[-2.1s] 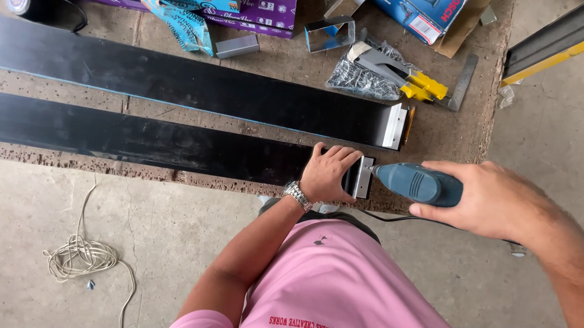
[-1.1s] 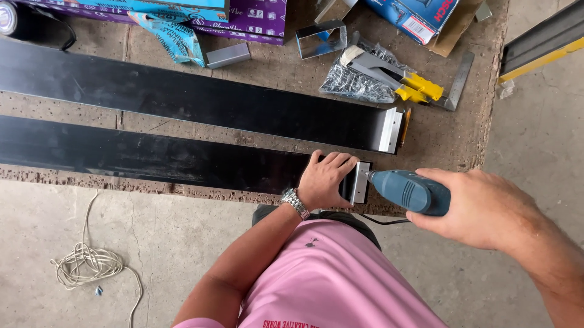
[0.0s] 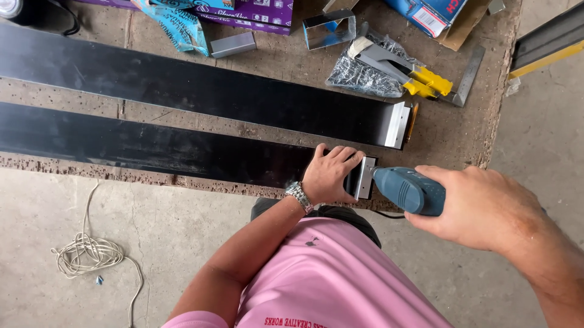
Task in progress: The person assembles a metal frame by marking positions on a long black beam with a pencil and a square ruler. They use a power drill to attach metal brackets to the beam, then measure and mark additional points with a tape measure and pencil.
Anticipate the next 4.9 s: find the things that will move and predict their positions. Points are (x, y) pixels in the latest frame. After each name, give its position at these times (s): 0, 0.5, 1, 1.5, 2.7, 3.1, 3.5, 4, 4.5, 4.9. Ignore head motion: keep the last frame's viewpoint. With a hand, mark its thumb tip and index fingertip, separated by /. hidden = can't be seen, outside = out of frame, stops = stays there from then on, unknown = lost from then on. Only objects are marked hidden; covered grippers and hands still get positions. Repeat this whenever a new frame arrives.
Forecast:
teal power drill: (410, 190) (414, 199) (442, 185) (462, 159) (457, 163) stops
rivet gun with yellow handles: (399, 67) (399, 67) (399, 67) (399, 67) (543, 123) (501, 273) (521, 318) (468, 238) (514, 246) (557, 240)
small metal rivet: hidden hidden hidden hidden hidden hidden hidden (555, 221) outside outside
left hand: (357, 205)/(361, 155) (356, 204)/(361, 155) (357, 205)/(362, 154) (365, 210)/(368, 152) (384, 62)/(388, 56) (387, 52)/(377, 53) (395, 71)/(399, 85) (559, 210)/(567, 209) outside (543, 285)/(530, 234)
right hand: (412, 217)/(415, 184) (421, 230)/(413, 176) (450, 217)/(452, 174) (430, 176)/(483, 164) (519, 149)/(519, 124) (514, 271)/(516, 278) outside/(518, 289) (494, 239)/(459, 214) (534, 247)/(491, 223) (562, 224)/(509, 199)

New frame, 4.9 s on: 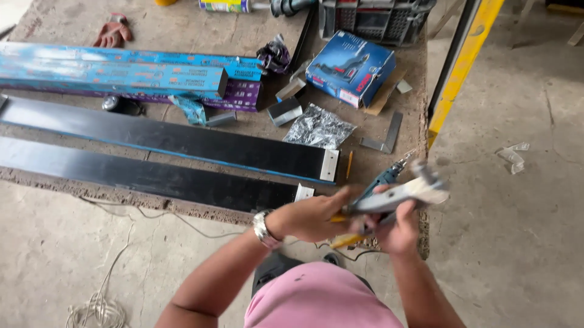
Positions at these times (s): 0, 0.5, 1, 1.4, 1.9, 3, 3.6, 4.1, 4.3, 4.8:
rivet gun with yellow handles: (388, 202) (386, 174) (334, 233) (333, 232) (332, 226) (333, 227) (335, 223) (333, 225) (340, 227) (330, 225)
small metal rivet: (397, 141) (437, 101) (312, 191) (309, 194) hidden hidden hidden hidden hidden hidden
left hand: (361, 225)/(359, 194) (338, 192)/(335, 170) (292, 227)/(299, 180) (294, 225)/(299, 184) (293, 225)/(299, 185) (291, 223)/(298, 184) (290, 222)/(297, 184) (291, 222)/(297, 184) (290, 222)/(297, 183) (290, 222)/(296, 177)
right hand: (412, 202)/(379, 191) (388, 196)/(376, 151) (322, 242)/(330, 246) (319, 236)/(341, 241) (318, 231)/(335, 234) (315, 237)/(340, 233) (321, 236)/(341, 230) (317, 234)/(340, 232) (328, 243)/(349, 233) (312, 231)/(335, 243)

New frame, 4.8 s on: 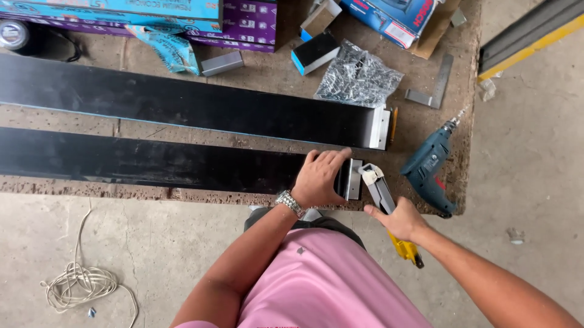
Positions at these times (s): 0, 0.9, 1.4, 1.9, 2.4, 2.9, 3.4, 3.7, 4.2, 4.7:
teal power drill: (427, 168) (427, 168) (427, 168) (427, 168) (427, 168) (427, 168) (427, 168) (427, 168) (434, 158) (432, 235)
rivet gun with yellow handles: (385, 202) (496, 294) (503, 281) (446, 223) (379, 199) (350, 208) (396, 160) (365, 96) (306, 95) (306, 95)
small metal rivet: hidden hidden hidden (450, 120) (419, 166) (369, 187) hidden hidden hidden hidden
left hand: (342, 204)/(347, 151) (358, 77)/(355, 76) (341, 78)/(341, 72) (450, 94)/(436, 108) (412, 139)/(398, 153) (357, 165)/(347, 173) (378, 229)/(402, 158) (339, 130)/(369, 86) (345, 185)/(348, 127) (349, 205)/(348, 154)
right hand: (367, 211)/(386, 217) (478, 312)/(515, 307) (532, 295)/(516, 260) (499, 249)/(466, 206) (427, 211)/(394, 177) (394, 227)/(347, 192) (463, 185)/(409, 134) (405, 168)/(427, 123) (410, 178)/(456, 154) (438, 265)/(438, 239)

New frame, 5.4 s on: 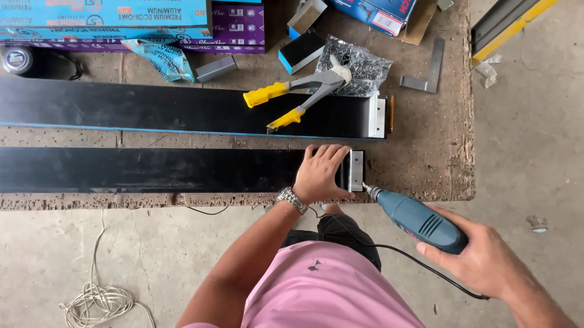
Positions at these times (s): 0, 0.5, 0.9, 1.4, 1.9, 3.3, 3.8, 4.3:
teal power drill: (420, 220) (409, 211) (399, 184) (391, 180) (391, 182) (489, 168) (437, 145) (431, 148)
rivet gun with yellow handles: (306, 91) (306, 91) (306, 91) (306, 91) (306, 91) (306, 91) (310, 84) (459, 200)
left hand: (355, 197)/(349, 147) (353, 195)/(348, 148) (353, 195)/(349, 148) (351, 194)/(348, 148) (351, 194)/(348, 147) (351, 195)/(347, 147) (318, 108)/(305, 72) (351, 197)/(357, 135)
right hand: (422, 246)/(426, 208) (405, 237)/(418, 194) (404, 206)/(404, 193) (398, 201)/(406, 195) (401, 205)/(401, 188) (475, 194)/(506, 152) (404, 163)/(460, 142) (441, 203)/(438, 172)

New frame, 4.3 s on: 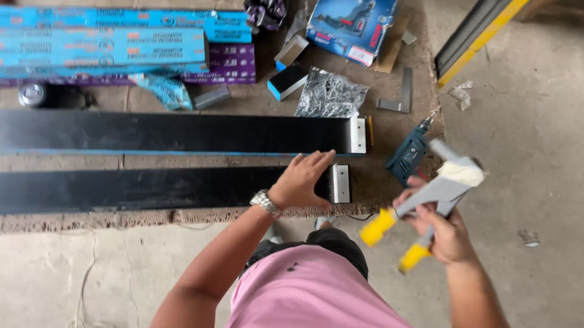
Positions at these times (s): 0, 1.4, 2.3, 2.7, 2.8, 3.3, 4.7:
rivet gun with yellow handles: (429, 202) (375, 225) (390, 235) (378, 233) (377, 231) (385, 234) (343, 75)
long black beam: (169, 189) (169, 189) (169, 189) (169, 189) (169, 189) (169, 189) (171, 175)
left hand: (335, 206)/(337, 150) (335, 207)/(328, 155) (336, 208)/(330, 158) (339, 207)/(332, 157) (337, 206)/(333, 160) (336, 208)/(333, 162) (265, 194)/(238, 164)
right hand: (415, 205)/(411, 179) (355, 232)/(369, 249) (376, 248)/(386, 233) (359, 235)/(371, 243) (355, 233)/(372, 242) (363, 242)/(378, 232) (402, 98)/(409, 83)

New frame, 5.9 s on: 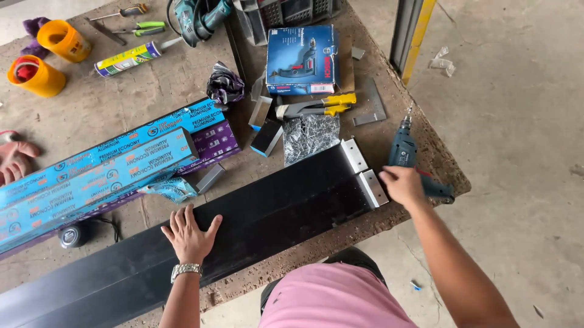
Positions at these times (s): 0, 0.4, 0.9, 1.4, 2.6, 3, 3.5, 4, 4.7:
long black beam: (196, 261) (206, 257) (214, 251) (224, 245) (89, 302) stops
metal square ruler: (375, 105) (375, 105) (375, 105) (375, 105) hidden outside outside outside outside
yellow pencil: (359, 148) (359, 148) (359, 148) (359, 148) (359, 148) outside outside (4, 321) (39, 316)
left hand: (220, 215)/(192, 206) (223, 216)/(196, 207) (215, 208)/(200, 201) (262, 195)/(244, 185) (214, 318)/(205, 307) outside outside outside outside
right hand: (378, 177)/(380, 170) (369, 174)/(370, 168) (373, 174)/(371, 168) (379, 171)/(374, 167) (322, 160)/(324, 148) outside outside outside outside

